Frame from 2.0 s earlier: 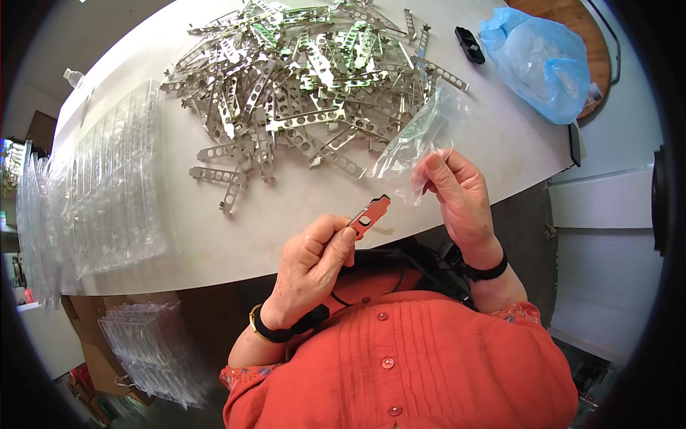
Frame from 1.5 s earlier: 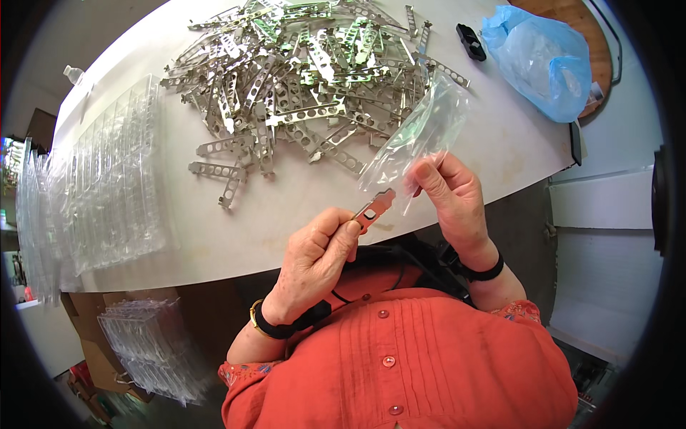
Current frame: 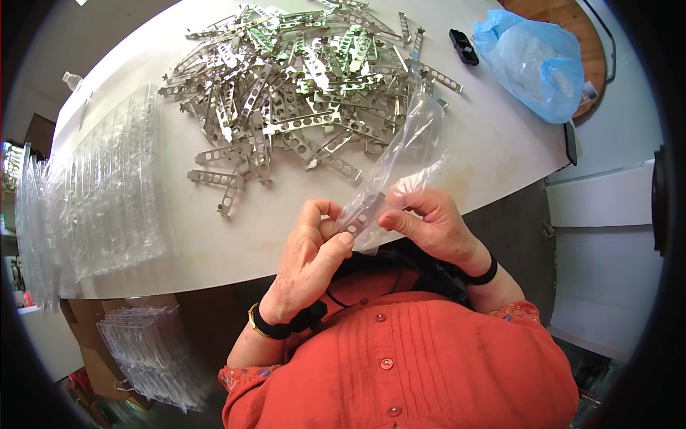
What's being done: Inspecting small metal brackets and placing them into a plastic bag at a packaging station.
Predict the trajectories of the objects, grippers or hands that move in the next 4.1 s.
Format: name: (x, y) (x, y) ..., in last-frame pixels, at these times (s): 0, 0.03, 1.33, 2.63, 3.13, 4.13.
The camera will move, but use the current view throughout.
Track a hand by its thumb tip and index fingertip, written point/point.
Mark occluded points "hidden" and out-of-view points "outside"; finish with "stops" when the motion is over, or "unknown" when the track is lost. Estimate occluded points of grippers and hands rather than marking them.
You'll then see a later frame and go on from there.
perforated metal bracket: (360, 217) (360, 216) (369, 213) (364, 209) (359, 218) (388, 226)
small clear plastic bag: (399, 172) (399, 171) (373, 199) (365, 209) (359, 221) (390, 228)
left hand: (346, 235)/(341, 216) (347, 235)/(341, 216) (354, 230)/(352, 200) (347, 230)/(349, 222) (348, 231)/(342, 232) (347, 227)/(368, 224)
right hand: (385, 219)/(384, 216) (384, 220)/(382, 217) (371, 232)/(359, 228) (376, 229)/(366, 230) (380, 210)/(371, 201) (413, 195)/(415, 190)

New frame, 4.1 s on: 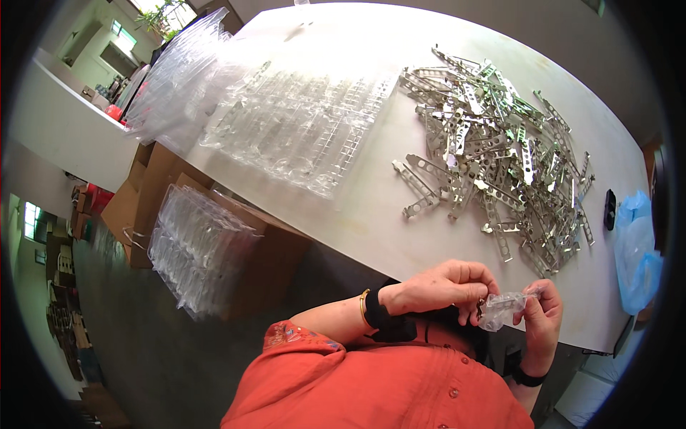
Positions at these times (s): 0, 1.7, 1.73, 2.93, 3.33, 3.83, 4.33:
perforated metal bracket: (504, 306) (501, 288) (500, 289) (493, 276) (495, 297) (487, 284) (486, 281)
small clear plastic bag: (504, 308) (497, 289) (496, 290) (489, 282) (493, 304) (482, 283) (483, 283)
left hand: (486, 288)/(495, 295) (462, 275)/(465, 261) (462, 271)/(464, 261) (477, 286)/(470, 287) (475, 305)/(472, 299) (445, 268)/(446, 255) (461, 285)/(457, 279)
right hand: (530, 296)/(531, 294) (525, 289)/(526, 287) (524, 290)/(525, 288) (526, 287)/(523, 286) (509, 302)/(511, 293) (510, 285)/(515, 281) (491, 283)/(498, 280)

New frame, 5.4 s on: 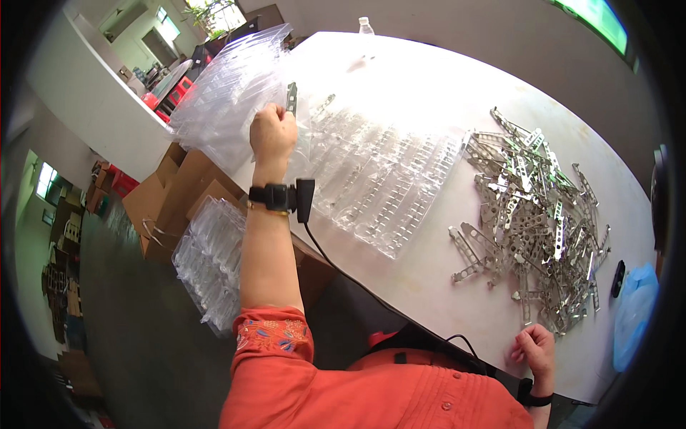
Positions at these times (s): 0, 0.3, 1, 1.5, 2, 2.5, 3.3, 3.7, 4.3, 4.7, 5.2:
perforated metal bracket: (292, 102) (315, 79) (336, 93) (325, 103) (326, 101) (324, 104) (375, 103) hidden hidden hidden hidden
small clear plastic bag: (293, 106) (315, 82) (336, 95) (325, 104) (325, 102) (324, 105) (374, 105) hidden hidden hidden hidden
left hand: (288, 113)/(287, 116) (305, 91)/(302, 91) (323, 101)/(321, 100) (320, 110)/(319, 110) (319, 105)/(315, 106) (314, 118)/(310, 116) (300, 209)/(339, 222) outside outside outside outside
right hand: (522, 334)/(521, 339) (522, 332)/(520, 338) (520, 336)/(517, 341) (521, 334)/(518, 339) (520, 334)/(518, 340) (520, 334)/(518, 340) (522, 337)/(519, 338) (529, 344)/(526, 342) stops

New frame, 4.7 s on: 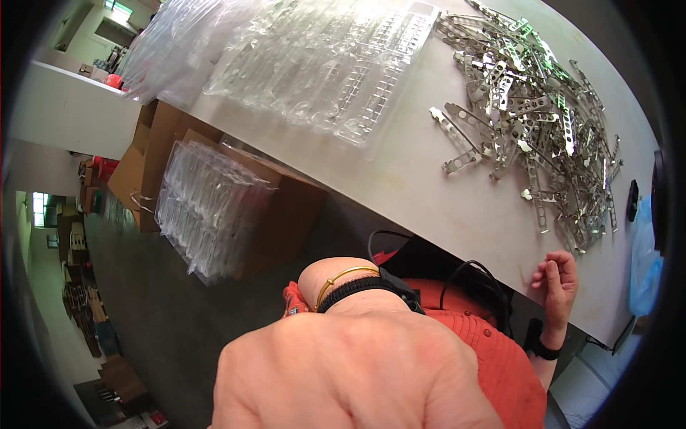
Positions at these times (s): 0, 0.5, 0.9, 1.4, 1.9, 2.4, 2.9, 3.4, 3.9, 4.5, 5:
perforated metal bracket: (535, 158) (535, 158) (535, 158) (535, 158) (535, 158) (535, 158) (535, 158) (535, 158) (535, 158) (535, 158) (594, 185)
right hand: (552, 262)/(550, 256) (551, 263)/(549, 257) (551, 263)/(550, 256) (551, 260)/(549, 255) (553, 260)/(551, 254) (553, 262)/(551, 255) (552, 263)/(549, 256) (550, 266)/(548, 257) (549, 267)/(547, 258) (546, 272)/(544, 263) (542, 276)/(541, 267)

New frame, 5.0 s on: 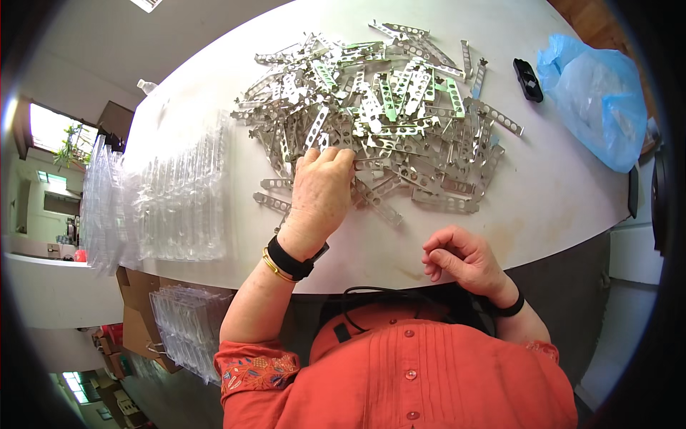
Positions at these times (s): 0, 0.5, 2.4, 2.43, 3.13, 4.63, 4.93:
perforated metal bracket: (367, 164) (365, 165) (383, 246) stops
left hand: (347, 171)/(349, 161) (348, 179)/(346, 177) (340, 247)/(356, 238) (340, 247)/(356, 238) (339, 248)/(357, 237) (346, 244)/(353, 237) (344, 243)/(352, 237)
right hand: (436, 255)/(428, 249) (436, 254)/(427, 248) (418, 244)/(415, 225) (419, 245)/(415, 225) (419, 245)/(417, 226) (425, 242)/(425, 222) (426, 247)/(426, 223)

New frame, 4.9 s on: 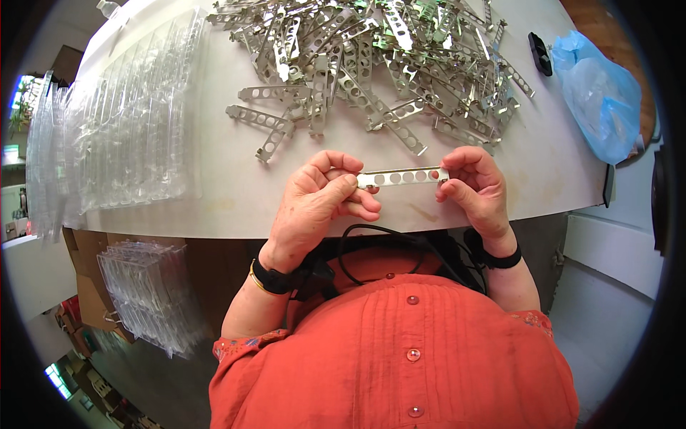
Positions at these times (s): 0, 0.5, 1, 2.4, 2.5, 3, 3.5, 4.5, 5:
perforated metal bracket: (402, 178) (400, 179) (400, 180) (378, 191) stops
perforated metal bracket: (258, 119) (258, 119) (258, 119) (258, 119) (258, 119) (258, 119) (255, 115) (370, 152) (402, 163)
left hand: (351, 172)/(358, 166) (348, 173)/(356, 165) (347, 174)/(355, 165) (321, 187)/(319, 170) (290, 170)/(283, 153) (280, 142)/(270, 121) (281, 134)/(275, 128) (317, 165)/(312, 157) (344, 148)/(352, 139)
right hand: (447, 185)/(448, 159) (444, 187)/(447, 158) (442, 191)/(448, 161) (418, 200)/(422, 188) (419, 200)/(423, 185) (421, 200)/(423, 183) (422, 199)/(424, 184) (437, 190)/(439, 150) (441, 184)/(439, 159)

